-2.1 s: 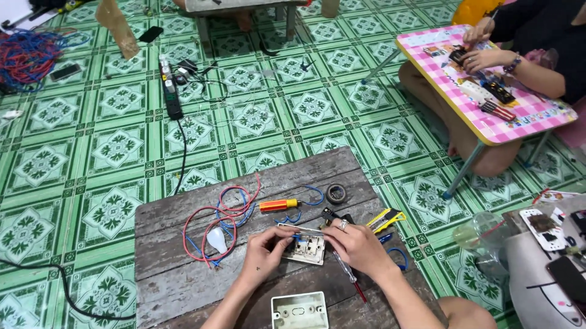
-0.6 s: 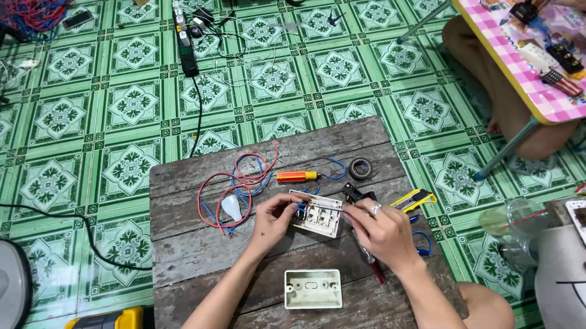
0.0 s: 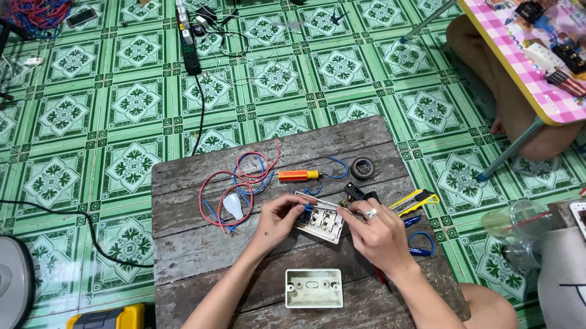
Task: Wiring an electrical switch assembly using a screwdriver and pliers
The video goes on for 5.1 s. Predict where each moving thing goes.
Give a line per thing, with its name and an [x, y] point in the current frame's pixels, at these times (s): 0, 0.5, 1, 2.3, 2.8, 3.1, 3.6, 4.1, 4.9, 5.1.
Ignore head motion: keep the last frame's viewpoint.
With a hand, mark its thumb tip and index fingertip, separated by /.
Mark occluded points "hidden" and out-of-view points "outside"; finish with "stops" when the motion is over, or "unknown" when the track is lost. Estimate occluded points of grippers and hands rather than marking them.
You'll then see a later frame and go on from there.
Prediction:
white switch plate assembly: [320, 219] [321, 221] [321, 222] [324, 225] [325, 224] [325, 224] [326, 217] [327, 216] [330, 216] [331, 225]
thin silver metal tool: [325, 210] [328, 209] [327, 212] [329, 213] [330, 215] [330, 214] [342, 199] [342, 197] [364, 190] [363, 189]
left hand: [306, 205]/[309, 205] [307, 207]/[311, 207] [309, 210]/[313, 212] [314, 213]/[316, 213] [314, 215]/[315, 217] [314, 215]/[316, 216] [309, 208]/[314, 207] [312, 209]/[315, 204] [326, 229]/[322, 204] [326, 237]/[327, 210]
right hand: [351, 214]/[343, 214] [355, 211]/[343, 206] [351, 214]/[343, 212] [347, 216]/[342, 217] [343, 220]/[340, 216] [341, 220]/[340, 214] [354, 206]/[355, 200] [353, 204]/[354, 200] [368, 198]/[366, 192] [371, 195]/[368, 190]

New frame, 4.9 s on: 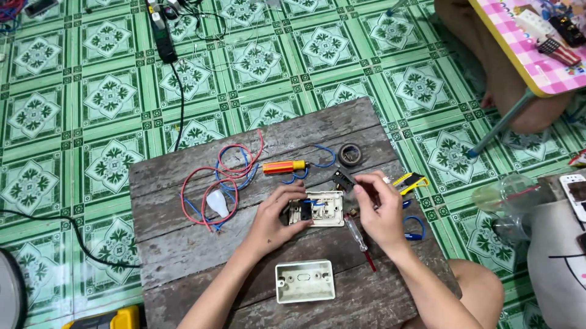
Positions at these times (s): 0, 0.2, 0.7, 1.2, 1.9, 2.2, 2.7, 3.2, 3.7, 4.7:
thin silver metal tool: [351, 179] [349, 179] [349, 180] [353, 197] [344, 248] [336, 244] [341, 250] [338, 249] [328, 243] hidden
short blue wire piece: [296, 177] [296, 177] [296, 180] [309, 195] [313, 223] [311, 224] [316, 227] [315, 223] [311, 219] [315, 216]
left hand: [313, 222]/[308, 198] [314, 230]/[312, 203] [283, 200]/[291, 194] [291, 211]/[304, 214] [304, 216]/[306, 215] [309, 235]/[313, 200] [316, 231]/[315, 206] [313, 231]/[311, 201] [310, 223]/[303, 216] [306, 222]/[301, 220]
right hand: [355, 188]/[352, 181] [358, 184]/[355, 180] [355, 186]/[352, 181] [341, 199]/[344, 190] [322, 224]/[320, 225] [318, 221]/[316, 223] [324, 226]/[322, 229] [324, 225]/[321, 227] [317, 219]/[313, 222] [333, 219]/[334, 217]

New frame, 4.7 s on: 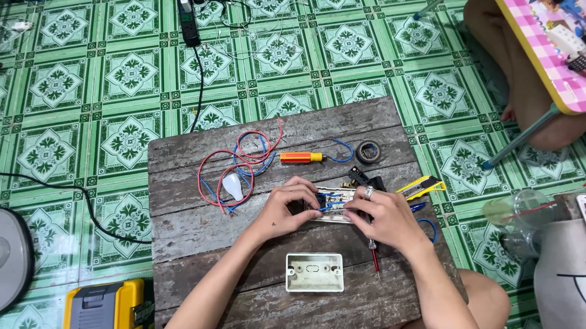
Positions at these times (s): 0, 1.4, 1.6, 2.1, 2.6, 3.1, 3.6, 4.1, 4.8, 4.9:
white switch plate assembly: [332, 205] [332, 197] [331, 197] [331, 197] [330, 197] [329, 201] [330, 202] [330, 198] [329, 194] [328, 194]
left hand: [322, 213]/[317, 210] [318, 203]/[316, 203] [318, 203]/[316, 203] [317, 202]/[316, 203] [318, 203]/[316, 203] [316, 204]/[312, 204] [313, 205]/[312, 204] [312, 204]/[311, 204] [316, 205]/[314, 206] [317, 207]/[316, 207]
right hand: [348, 213]/[350, 211] [340, 212]/[339, 209] [340, 209]/[340, 209] [342, 208]/[341, 208] [340, 209]/[340, 209] [338, 210]/[339, 210] [338, 215]/[338, 215] [340, 214]/[339, 213] [335, 213]/[330, 202] [333, 208]/[328, 203]

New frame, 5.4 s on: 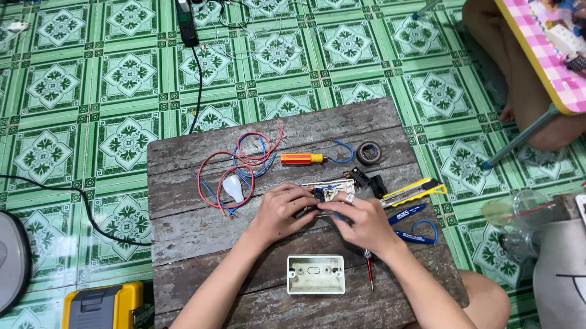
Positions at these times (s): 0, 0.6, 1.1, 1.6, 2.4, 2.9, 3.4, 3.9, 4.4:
right hand: [330, 212]/[322, 211] [326, 214]/[321, 213] [327, 217]/[323, 194] [356, 207]/[354, 205] [346, 213]/[345, 211] stops

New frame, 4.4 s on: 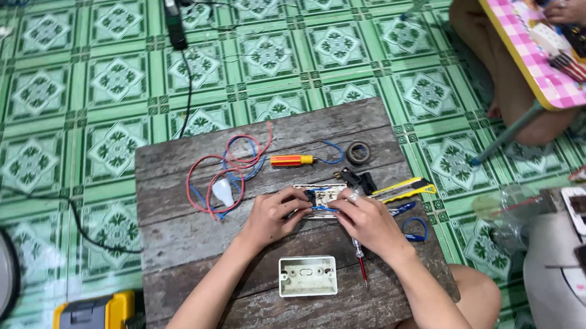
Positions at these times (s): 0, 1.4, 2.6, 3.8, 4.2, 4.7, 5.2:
short blue wire piece: [323, 209] [322, 208] [323, 209] [333, 196] [323, 207] [320, 209] [319, 210]
left hand: [309, 210]/[309, 211] [309, 209]/[309, 205] [307, 208]/[305, 212] [311, 204]/[312, 199] [308, 208]/[309, 204] [310, 208]/[308, 211] [307, 203]/[309, 203]
right hand: [335, 213]/[333, 209] [326, 210]/[331, 208] [330, 212]/[331, 211] [325, 198]/[330, 191] [336, 211]/[334, 206] [333, 216]/[334, 216] [332, 216]/[335, 214]

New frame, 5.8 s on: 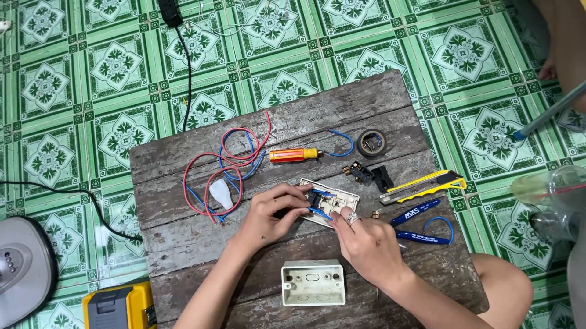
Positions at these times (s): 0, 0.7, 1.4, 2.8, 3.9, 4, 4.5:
thin silver metal tool: hidden [397, 241] hidden hidden hidden hidden [365, 211]
right hand: [335, 221]/[337, 216] [337, 220]/[338, 219] [332, 224]/[335, 220] [339, 213]/[337, 215] [334, 214]/[334, 212] [333, 216]/[333, 214] [365, 221]/[366, 216]

